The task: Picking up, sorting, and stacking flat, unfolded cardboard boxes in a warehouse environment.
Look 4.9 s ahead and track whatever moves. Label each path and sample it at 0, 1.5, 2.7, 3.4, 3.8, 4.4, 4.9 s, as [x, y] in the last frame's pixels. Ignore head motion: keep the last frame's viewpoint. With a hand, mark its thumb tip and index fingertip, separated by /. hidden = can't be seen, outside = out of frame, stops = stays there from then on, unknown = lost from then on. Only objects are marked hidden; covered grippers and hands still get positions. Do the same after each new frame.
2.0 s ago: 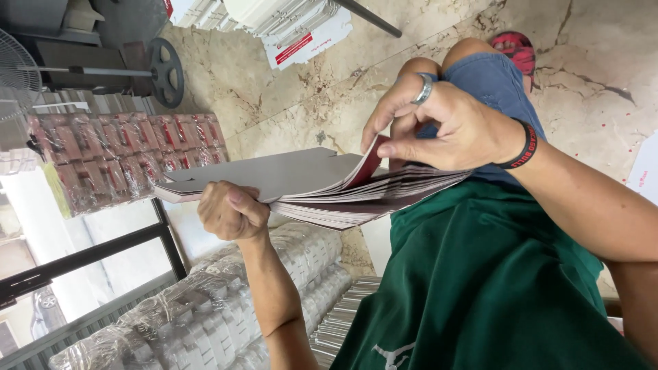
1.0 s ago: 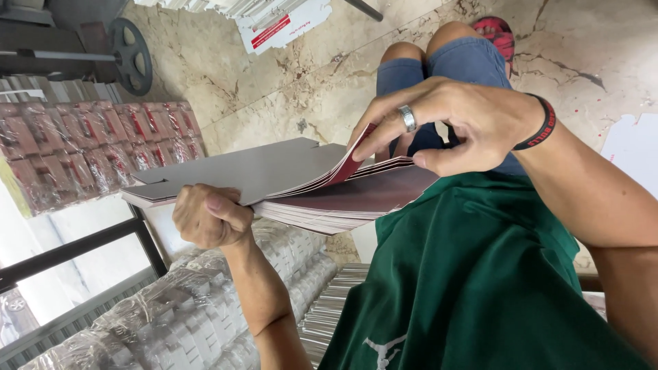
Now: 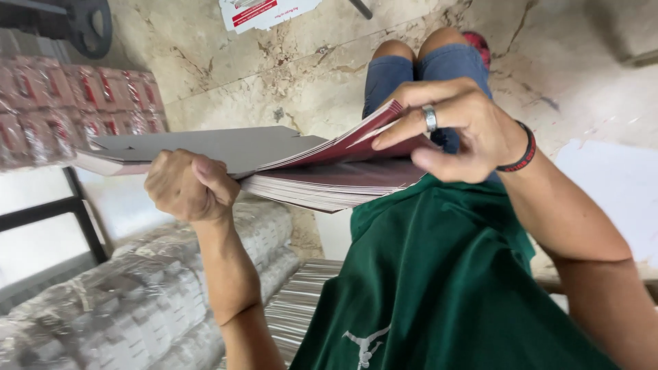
stack of flat maroon cardboard boxes: [262, 164] [234, 170] [230, 180] [235, 181] [241, 169] [253, 171] [239, 169]
left hand: [193, 160]/[216, 177] [201, 171]/[218, 185] [251, 170]/[242, 197] [320, 256]/[256, 197] [314, 188]/[260, 175] [309, 198]/[274, 190] [315, 185]/[275, 175]
right hand: [408, 151]/[379, 145] [413, 191]/[388, 148] [423, 217]/[413, 122] [413, 171]/[435, 136] [401, 169]/[428, 140] [389, 188]/[403, 134] [410, 175]/[422, 138]

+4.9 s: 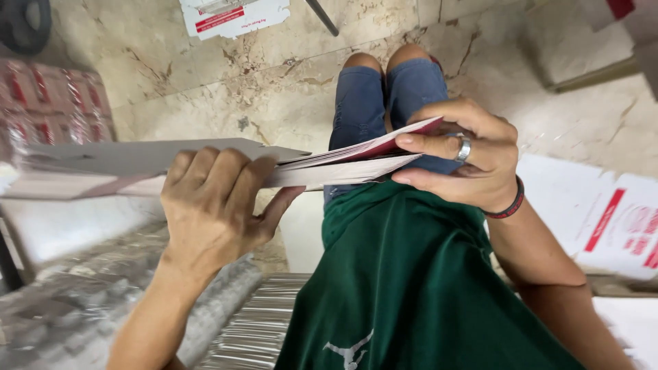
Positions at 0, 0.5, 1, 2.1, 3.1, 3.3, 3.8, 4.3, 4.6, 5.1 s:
stack of flat maroon cardboard boxes: [226, 164] [216, 170] [232, 164] [214, 173] [227, 173] stops
left hand: [302, 183]/[262, 172] [304, 190]/[269, 175] [291, 181]/[261, 175] [300, 186]/[275, 178] [293, 180]/[280, 174] [294, 178]/[265, 189] [297, 176]/[253, 199] [302, 187]/[278, 177] stops
right hand: [393, 172]/[404, 137] [423, 174]/[412, 137] [410, 177]/[400, 140] [413, 148]/[411, 148] [400, 180]/[396, 144] [402, 177]/[397, 144] [391, 160]/[409, 150] [390, 187]/[385, 153] [383, 177]/[382, 152] [384, 166]/[384, 156]

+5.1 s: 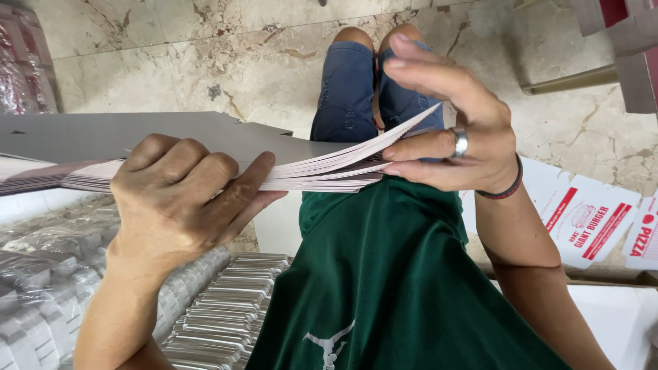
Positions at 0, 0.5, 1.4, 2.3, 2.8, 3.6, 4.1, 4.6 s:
left hand: [290, 174]/[263, 166] [290, 174]/[266, 157] [289, 175]/[267, 152] stops
right hand: [384, 158]/[385, 147] [382, 144]/[374, 152] [370, 158]/[371, 145] [370, 155]/[373, 151] [373, 141]/[365, 163] [362, 155]/[366, 140] [358, 159]/[362, 146] [354, 161]/[359, 146]

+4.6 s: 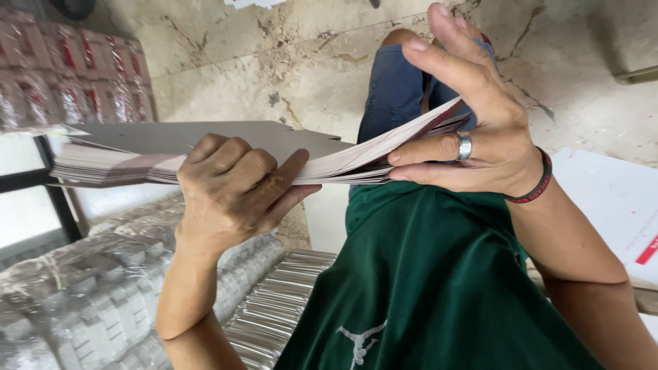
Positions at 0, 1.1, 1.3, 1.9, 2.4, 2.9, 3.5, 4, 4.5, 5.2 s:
stack of flat maroon cardboard boxes: [257, 152] [265, 157] [268, 156] [267, 156] [267, 162] [240, 163] [269, 68] outside outside outside
left hand: [320, 179]/[302, 155] [317, 189]/[304, 161] [317, 190]/[305, 162] [320, 187]/[303, 162] [348, 185]/[330, 165] [157, 124]/[152, 109] [199, 92]/[188, 76] [139, 17]/[106, 7] outside outside
right hand: [384, 164]/[389, 150] [384, 164]/[385, 158] [385, 168]/[387, 156] [383, 169]/[388, 158] [358, 205]/[371, 162] [360, 198]/[386, 178] [508, 102]/[516, 46] [507, 88]/[514, 61] outside outside

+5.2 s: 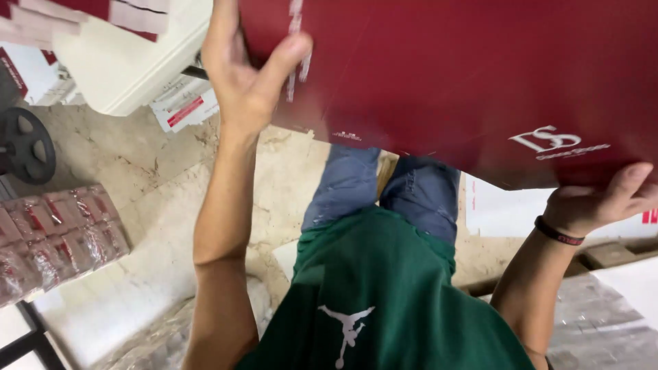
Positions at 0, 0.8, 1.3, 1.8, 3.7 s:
stack of flat maroon cardboard boxes: [452, 67] [325, 145] [313, 136] [291, 92] outside
left hand: [301, 31]/outside [220, 159]/[173, 118] [220, 168]/[190, 145] [219, 138]/[198, 117] outside
right hand: [645, 167]/outside [511, 191]/[506, 176] [498, 179]/[513, 158] [483, 162]/[502, 139] outside

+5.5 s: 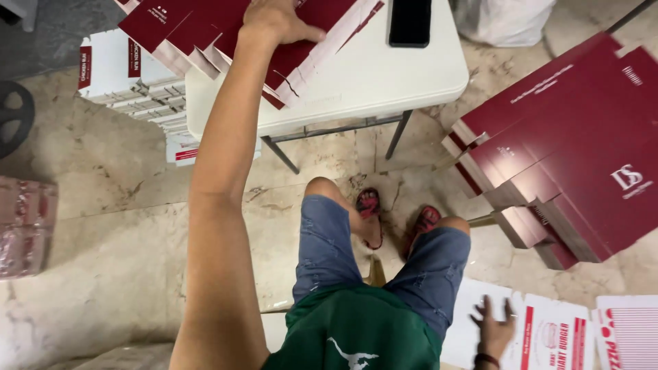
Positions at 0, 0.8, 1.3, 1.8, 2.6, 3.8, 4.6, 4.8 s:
flat maroon cardboard box sheet: [247, 26] [233, 18] [238, 6] outside outside outside [605, 173] [590, 162]
left hand: [327, 38]/[300, 5] [276, 26]/[280, 20] [330, 53]/[304, 2] [327, 33]/[304, 29] outside [349, 193]/[356, 172] [469, 144]/[466, 107] [472, 144]/[474, 111]
right hand: [486, 298]/[507, 298] [458, 272]/[474, 267] [452, 270]/[467, 268] [452, 257]/[472, 257] outside outside [648, 236]/[657, 237] [649, 229]/outside

